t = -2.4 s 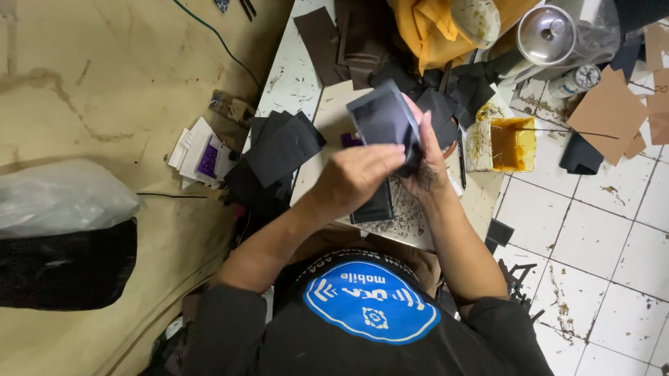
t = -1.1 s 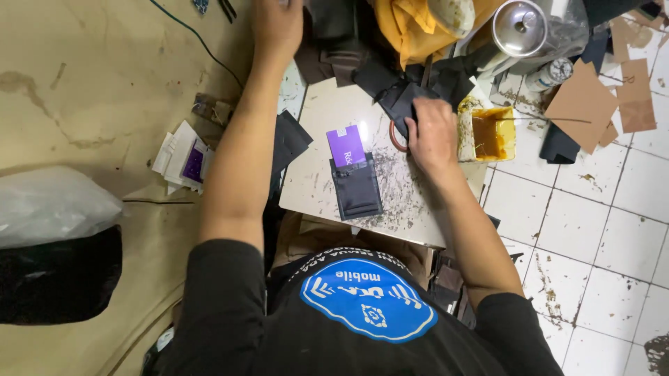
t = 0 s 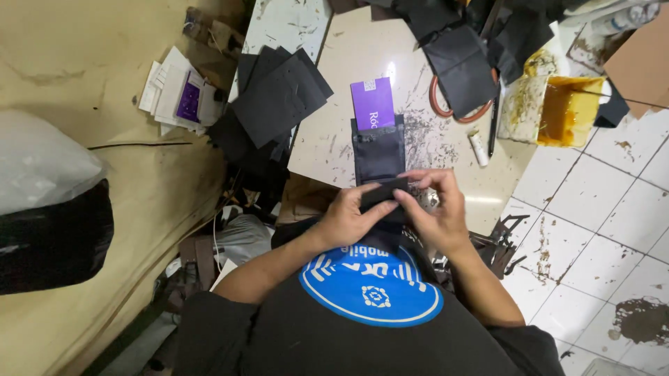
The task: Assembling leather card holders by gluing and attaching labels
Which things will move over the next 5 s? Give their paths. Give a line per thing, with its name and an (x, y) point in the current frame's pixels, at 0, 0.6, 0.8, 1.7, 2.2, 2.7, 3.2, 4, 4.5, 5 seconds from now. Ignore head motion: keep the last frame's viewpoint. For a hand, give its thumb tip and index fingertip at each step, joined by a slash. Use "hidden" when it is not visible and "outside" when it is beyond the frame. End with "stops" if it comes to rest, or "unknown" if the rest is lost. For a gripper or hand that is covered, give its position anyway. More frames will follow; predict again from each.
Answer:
black leather card holder: (380, 172) (376, 148) (375, 145) (378, 144) (373, 145) (370, 148) (372, 153) (376, 155) (373, 179) (367, 213)
left hand: (401, 196)/(403, 188) (361, 148)/(357, 152) (362, 145)/(356, 152) (362, 142)/(354, 150) (362, 141)/(354, 149) (360, 143)/(348, 147) (366, 152)/(366, 128) (354, 162)/(349, 135) (331, 175)/(315, 195) (325, 181)/(308, 201)
right hand: (399, 192)/(424, 188) (393, 143)/(395, 142) (391, 139)/(390, 132) (407, 136)/(403, 121) (383, 143)/(384, 122) (382, 141)/(383, 122) (378, 143)/(378, 122) (395, 134)/(394, 121) (317, 108)/(324, 53) (318, 114)/(333, 62)

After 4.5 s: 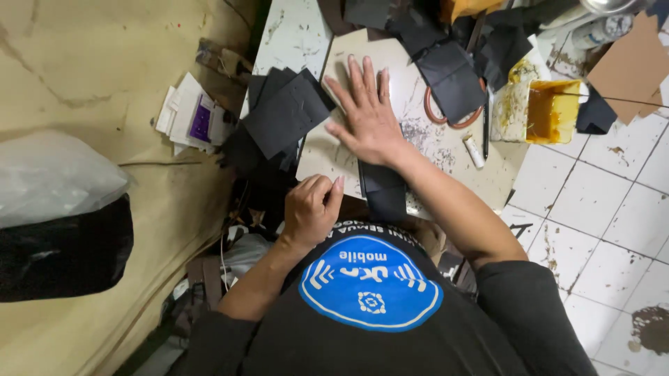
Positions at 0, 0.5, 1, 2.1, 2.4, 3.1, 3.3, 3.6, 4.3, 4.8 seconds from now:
black leather card holder: (380, 183) (381, 203) (381, 203) (409, 202) (412, 207) (398, 201) (399, 200) (400, 199) (393, 198) (384, 190)
purple plastic card: (372, 115) (372, 115) (372, 115) (426, 147) (426, 152) (426, 121) stops
left hand: (341, 181)/(326, 201) (335, 187)/(320, 206) (339, 177)/(325, 153) (394, 189)/(396, 180) (396, 194)/(399, 183) (385, 195)/(386, 184) (387, 195)/(388, 184) (395, 198)/(395, 185) (389, 189)/(386, 181) (378, 175)/(368, 176)
right hand: (327, 121)/(331, 74) (328, 126)/(341, 80) (446, 122)/(424, 108) (462, 122)/(481, 101) (447, 137)/(477, 92) (444, 141)/(476, 103) (424, 180)/(441, 129) (417, 186)/(431, 142) (405, 191)/(422, 150) (398, 185)/(411, 148)

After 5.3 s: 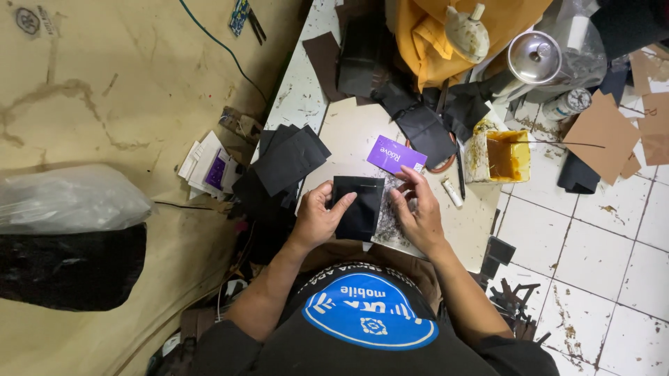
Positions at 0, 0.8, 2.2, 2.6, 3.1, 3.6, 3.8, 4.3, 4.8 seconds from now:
black leather card holder: (358, 207) (362, 155) (361, 89) stops
purple plastic card: (396, 158) (396, 158) (401, 172) (397, 187) (396, 181) (393, 163) (392, 163) (412, 188) (416, 193)
black leather card holder with long lining: hidden hidden hidden hidden hidden (265, 184) (257, 185) (351, 201) (358, 207)
left hand: (355, 193)/(353, 197) (357, 126)/(348, 115) (383, 171)/(383, 154) (375, 197)/(375, 179) (374, 204)/(378, 189) (320, 187)/(302, 159) (308, 179)/(298, 163) (343, 182)/(345, 181) (368, 200)/(373, 187)
right hand: (393, 191)/(401, 166) (392, 197)/(399, 177) (388, 198)/(398, 180) (389, 199)/(401, 181) (390, 198)/(404, 179) (404, 185)/(423, 153) (406, 185)/(423, 153) (429, 202)/(437, 179) (438, 205)/(445, 187)

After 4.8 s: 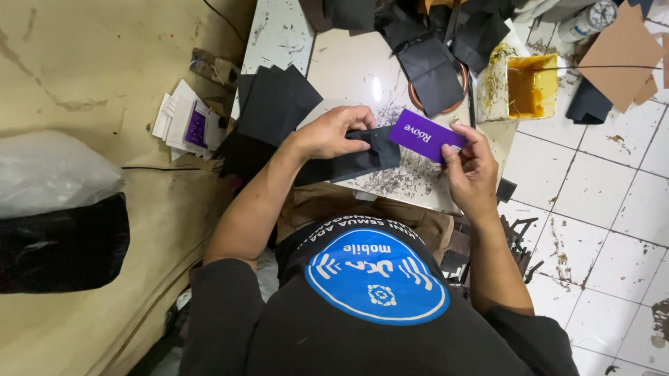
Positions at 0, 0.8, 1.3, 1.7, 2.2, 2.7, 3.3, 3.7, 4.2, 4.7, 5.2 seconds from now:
purple plastic card: (426, 137) (405, 151) (407, 149) (404, 148) (406, 147) (409, 143) (407, 141) (406, 141) (408, 141) (405, 141) (401, 140)
left hand: (369, 147)/(374, 132) (363, 151)/(372, 134) (363, 151)/(373, 131) (360, 150)/(375, 131) (368, 139)/(379, 126) (369, 126)/(380, 112) (377, 117)/(384, 108) (377, 117)/(384, 109) (362, 135)/(369, 120) stops
right hand: (450, 148)/(458, 127) (429, 151)/(429, 130) (431, 149)/(431, 129) (424, 148)/(422, 129) (427, 146)/(420, 126) (431, 144)/(422, 125) (430, 142)/(415, 126) (428, 133)/(418, 115) (430, 131)/(422, 116) (425, 128)/(416, 114) (420, 127)/(413, 111)

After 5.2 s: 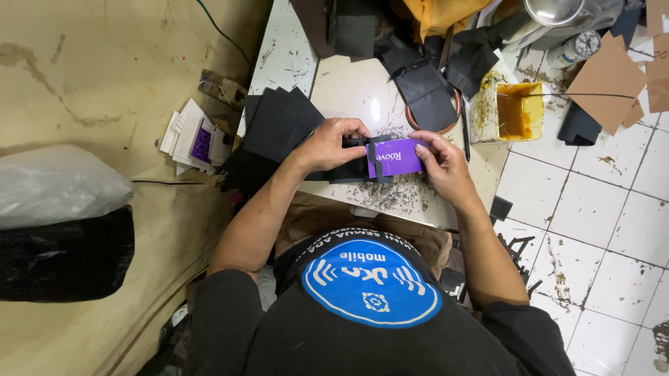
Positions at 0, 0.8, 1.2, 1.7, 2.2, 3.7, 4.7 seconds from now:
black leather card holder with long lining: (351, 167) (352, 164) (357, 158) stops
left hand: (365, 152)/(369, 140) (363, 140)/(373, 135) (359, 147)/(356, 132) (372, 165)/(363, 136) stops
right hand: (416, 145)/(409, 131) (416, 148)/(411, 130) (427, 146)/(432, 129) (462, 159)/(464, 149) (493, 164)/(492, 158) (487, 145)/(486, 145) (477, 145)/(477, 144)

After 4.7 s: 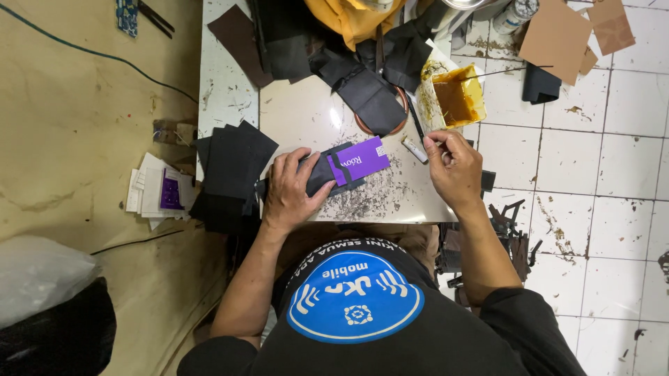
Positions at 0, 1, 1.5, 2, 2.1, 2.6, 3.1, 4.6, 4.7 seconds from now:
small white glue applicator: (415, 150) (406, 144) (437, 140) (469, 99) (466, 97) (474, 104) (347, 151) (335, 159) (333, 159)
right hand: (426, 138)/(426, 137) (405, 152)/(409, 135) (436, 148)/(442, 135) (470, 94)/(473, 87) (466, 93)/(468, 86) (480, 92)/(478, 79) (357, 140)/(353, 137) (339, 153)/(339, 154) (338, 154)/(338, 154)

